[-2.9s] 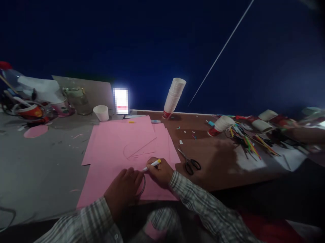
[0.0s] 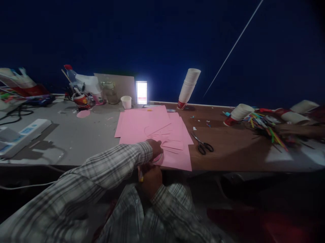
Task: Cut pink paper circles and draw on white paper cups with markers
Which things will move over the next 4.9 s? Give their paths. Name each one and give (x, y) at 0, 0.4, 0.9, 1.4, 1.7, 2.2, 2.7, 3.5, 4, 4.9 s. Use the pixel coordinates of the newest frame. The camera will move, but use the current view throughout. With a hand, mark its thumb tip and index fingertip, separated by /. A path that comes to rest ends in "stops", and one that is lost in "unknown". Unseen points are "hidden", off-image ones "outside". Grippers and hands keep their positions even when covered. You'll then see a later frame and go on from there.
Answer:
thin gray ring: (156, 157) (155, 155) (154, 156) (153, 155) (148, 147) (115, 137) (115, 138) stops
white marker with yellow end: (141, 175) (156, 179) (183, 163) (192, 156) (191, 153) (167, 148) (167, 141) (180, 129) (175, 129) (179, 121)
pink paper sheet with curved cutouts: (139, 142) (139, 142) (139, 142) (139, 142) (139, 142) (139, 142) (138, 143) (152, 118) (147, 121) (136, 117)
left hand: (151, 161)/(159, 155) (151, 160)/(160, 154) (150, 158)/(159, 153) (149, 163)/(159, 150) (148, 154)/(156, 134) (119, 139)/(115, 125) (123, 137)/(120, 127) (132, 140)/(138, 138) (140, 128)/(143, 124) (131, 126)/(134, 123)
right hand: (140, 170)/(139, 167) (154, 179)/(149, 174) (180, 161)/(174, 161) (188, 156)/(182, 151) (187, 151)/(182, 148) (163, 151)/(162, 144) (161, 144)/(162, 139) (173, 127)/(177, 124) (168, 132)/(172, 125) (178, 111)/(176, 121)

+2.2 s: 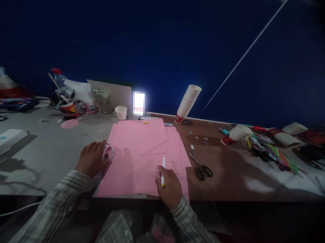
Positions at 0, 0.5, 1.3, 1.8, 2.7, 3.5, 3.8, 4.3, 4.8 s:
white marker with yellow end: (163, 171) (163, 165) (178, 150) (173, 152) (178, 141) (181, 138) (181, 136) (178, 135) (177, 134)
pink paper sheet with curved cutouts: (129, 171) (129, 168) (148, 136) (143, 140) (130, 131) (137, 142) (140, 147) (146, 153) (146, 153)
left hand: (109, 157)/(105, 141) (112, 157)/(111, 143) (123, 164)/(130, 160) (134, 146)/(138, 140) (124, 143)/(128, 137) (131, 146)/(134, 141) (136, 152)/(142, 150) (136, 135)/(138, 134) (146, 123)/(145, 122)
right hand: (158, 176)/(157, 167) (157, 168)/(158, 162) (171, 148)/(175, 145) (165, 155)/(169, 147) (177, 130)/(174, 141) (178, 137)/(176, 134) (177, 136)/(175, 134) (175, 133)/(173, 131) (175, 134)/(172, 131)

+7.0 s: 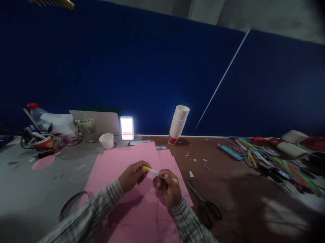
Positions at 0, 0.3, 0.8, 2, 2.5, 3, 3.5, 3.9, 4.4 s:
white marker with yellow end: (161, 175) (160, 176) (140, 168) (117, 157) stops
yellow marker cap: (147, 168) (146, 169) (136, 160) (115, 150) stops
pink paper sheet with curved cutouts: (135, 200) (135, 200) (135, 200) (128, 198) (123, 201) (130, 205) (131, 207) (133, 204) (131, 204)
left hand: (150, 167)/(150, 170) (147, 166)/(149, 167) outside outside/(126, 241) (115, 227)/(126, 222) (123, 208)/(125, 204) (127, 210)/(127, 205) (128, 209)/(127, 205) (126, 207)/(127, 202)
right hand: (166, 173)/(159, 176) (164, 174)/(157, 176) (138, 173)/(134, 166) (152, 204)/(148, 188) (148, 197)/(143, 192) (193, 201)/(190, 192) (212, 210)/(204, 195) (211, 220)/(199, 199) unknown

